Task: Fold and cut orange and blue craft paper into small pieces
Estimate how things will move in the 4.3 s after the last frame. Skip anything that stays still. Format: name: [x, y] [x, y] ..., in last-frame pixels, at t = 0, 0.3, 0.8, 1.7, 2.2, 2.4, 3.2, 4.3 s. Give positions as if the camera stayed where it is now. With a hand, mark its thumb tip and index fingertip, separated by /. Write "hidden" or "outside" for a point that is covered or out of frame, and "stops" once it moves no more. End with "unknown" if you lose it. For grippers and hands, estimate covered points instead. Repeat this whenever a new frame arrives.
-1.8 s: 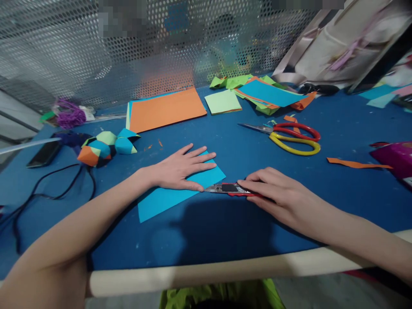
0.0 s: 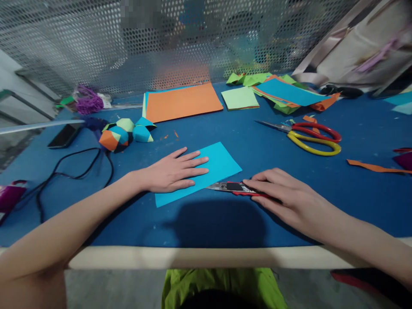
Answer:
red and black utility knife: [239, 188] [232, 190] [228, 191] [216, 197] [203, 201] [200, 201] [190, 205] [246, 136]
right hand: [255, 194]/[239, 184] [249, 196]/[233, 187] [244, 198]/[228, 190] [232, 203]/[216, 195] [221, 207]/[207, 199] [217, 207]/[204, 201] [201, 211]/[192, 204] [251, 140]/[247, 135]

